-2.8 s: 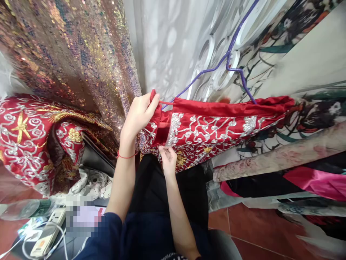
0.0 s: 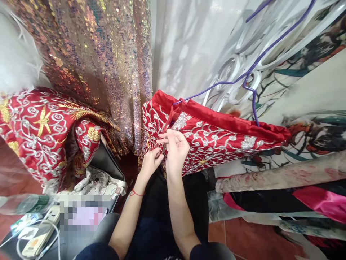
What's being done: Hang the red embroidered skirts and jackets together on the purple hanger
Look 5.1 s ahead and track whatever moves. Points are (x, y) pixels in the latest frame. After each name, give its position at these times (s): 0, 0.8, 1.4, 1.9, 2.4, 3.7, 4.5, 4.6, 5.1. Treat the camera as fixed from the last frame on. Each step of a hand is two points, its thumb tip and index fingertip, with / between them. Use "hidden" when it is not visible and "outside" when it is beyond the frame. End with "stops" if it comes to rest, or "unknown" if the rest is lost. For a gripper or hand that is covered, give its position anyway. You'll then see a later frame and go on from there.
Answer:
red skirt with silver embroidery and drawstring: (208, 139) (203, 141) (208, 135) (216, 136) (214, 138) (215, 139) (217, 139) (218, 139) (220, 139)
left hand: (161, 154)/(158, 158) (160, 91)/(157, 100) (154, 98)/(158, 101) (159, 105)/(162, 107) (158, 120)/(158, 111) (172, 139)/(168, 144) (170, 142)/(171, 143) (170, 143)/(170, 145) (171, 113)/(181, 110)
right hand: (168, 132)/(165, 134) (296, 127)/(273, 128) (318, 92)/(285, 97) (188, 136)/(189, 135) (174, 137)/(174, 144) (170, 140)/(168, 146) (175, 120)/(170, 127) (175, 121)/(171, 129) (174, 124)/(171, 132)

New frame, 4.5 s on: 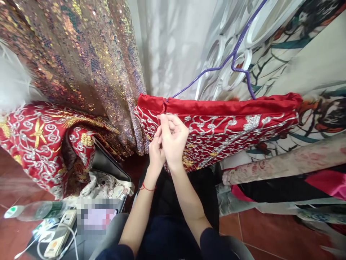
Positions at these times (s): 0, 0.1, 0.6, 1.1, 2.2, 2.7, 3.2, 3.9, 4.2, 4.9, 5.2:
red skirt with silver embroidery and drawstring: (211, 130) (212, 130) (212, 130) (211, 130) (204, 127) (207, 127) (205, 127) stops
left hand: (165, 139)/(168, 140) (166, 141)/(167, 142) (158, 110)/(167, 105) (158, 134)/(151, 144) (167, 155)/(174, 156) (170, 158)/(171, 155) (145, 151)/(146, 148) (156, 144)/(165, 145) (160, 140)/(160, 133) (156, 140)/(154, 135) (162, 143)/(164, 148)
right hand: (162, 116)/(159, 124) (162, 118)/(161, 126) (162, 121)/(162, 129) (164, 121)/(162, 125) (167, 150)/(163, 151) (176, 145)/(174, 140) (176, 146)/(170, 142) (167, 147)/(161, 152) (163, 149)/(160, 145) (163, 150)/(157, 151) (165, 149)/(164, 151)

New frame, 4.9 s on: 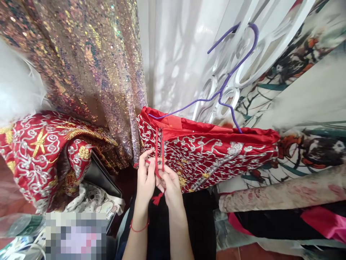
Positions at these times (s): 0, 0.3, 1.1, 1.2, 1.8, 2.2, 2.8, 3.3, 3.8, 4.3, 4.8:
red skirt with silver embroidery and drawstring: (198, 153) (199, 151) (198, 154) (199, 153) (199, 152) (199, 152) (199, 151) (198, 157) (202, 158) (205, 160) (205, 160)
left hand: (153, 158)/(152, 152) (158, 161)/(160, 166) (152, 163)/(152, 157) (155, 165)/(151, 156) (142, 163)/(147, 166) (148, 162)/(142, 157) (133, 148)/(137, 150) (159, 143)/(159, 140) (141, 123)/(142, 126) (141, 127)/(144, 124) (158, 143)/(157, 140)
right hand: (159, 169)/(153, 169) (161, 168)/(160, 169) (162, 171)/(157, 165) (162, 173)/(158, 165) (166, 170)/(162, 169) (173, 166)/(169, 163) (180, 157)/(176, 160) (160, 146)/(159, 144) (178, 127)/(171, 131) (162, 145)/(159, 144) (162, 137)/(154, 136)

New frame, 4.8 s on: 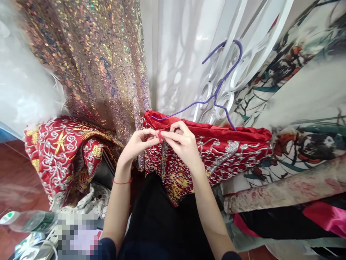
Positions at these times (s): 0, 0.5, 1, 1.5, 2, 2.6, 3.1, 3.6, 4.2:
red skirt with silver embroidery and drawstring: (204, 155) (202, 154) (203, 155) (192, 164) (193, 163) (192, 164) (191, 159) (192, 156) (191, 153)
left hand: (162, 141)/(161, 139) (162, 142)/(159, 142) (156, 129)/(155, 129) (152, 121)/(151, 122) (151, 120)/(147, 121) (148, 124)/(145, 124) (151, 125)/(147, 119) (148, 112)/(149, 116) (147, 109)/(147, 122)
right hand: (165, 135)/(159, 134) (162, 137)/(158, 135) (171, 130)/(166, 129) (184, 125)/(181, 126) (182, 132)/(180, 136) (181, 129)/(185, 142) (193, 134)/(191, 132) (275, 135)/(263, 146) (266, 127)/(251, 141)

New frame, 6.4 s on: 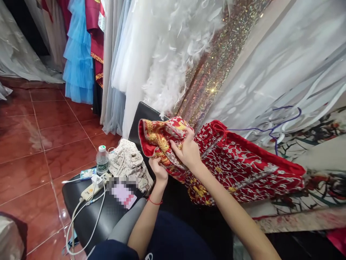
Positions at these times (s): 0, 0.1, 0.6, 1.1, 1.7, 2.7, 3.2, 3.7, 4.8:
red jacket with gold embroidery: (165, 143) (173, 151) (191, 164) (191, 157) (193, 126) (220, 145) (229, 150) (226, 150) (204, 136)
left hand: (159, 156)/(162, 161) (160, 155)/(163, 158) (189, 146)/(186, 151) (210, 148)/(199, 158) (201, 143)/(199, 145) (246, 118)/(236, 126) (267, 115)/(262, 123) (268, 127)/(253, 130) (212, 108)/(211, 106)
right hand: (171, 140)/(182, 130) (183, 151)/(193, 142) (206, 160)/(207, 151) (191, 138)/(187, 138) (216, 105)/(213, 105) (284, 135)/(274, 135) (272, 143)/(262, 147) (268, 145)/(266, 152) (267, 145)/(268, 149)

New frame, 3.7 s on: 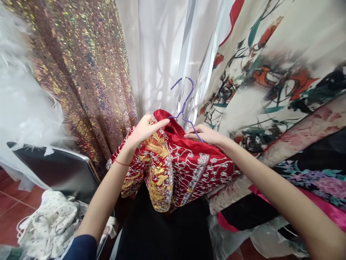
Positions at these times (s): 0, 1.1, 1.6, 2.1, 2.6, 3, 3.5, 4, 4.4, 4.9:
red jacket with gold embroidery: (151, 160) (124, 155) (131, 158) (128, 160) (127, 157) (128, 155) (125, 153) (129, 148) (144, 148) (146, 146)
left hand: (170, 122)/(161, 129) (120, 116)/(119, 112) (122, 128)/(120, 117) (122, 135)/(121, 133) (131, 126)/(128, 120) (137, 137)/(135, 129) (134, 130)/(126, 118) (135, 122)/(124, 125) (135, 118)/(132, 125) (136, 120)/(138, 123)
right hand: (182, 139)/(188, 142) (182, 138)/(188, 140) (189, 129)/(192, 134) (182, 150)/(181, 147) (194, 141)/(193, 144) (196, 139)/(194, 141) (203, 141)/(201, 141) (238, 137)/(238, 137) (227, 144)/(230, 144) (225, 145)/(227, 145)

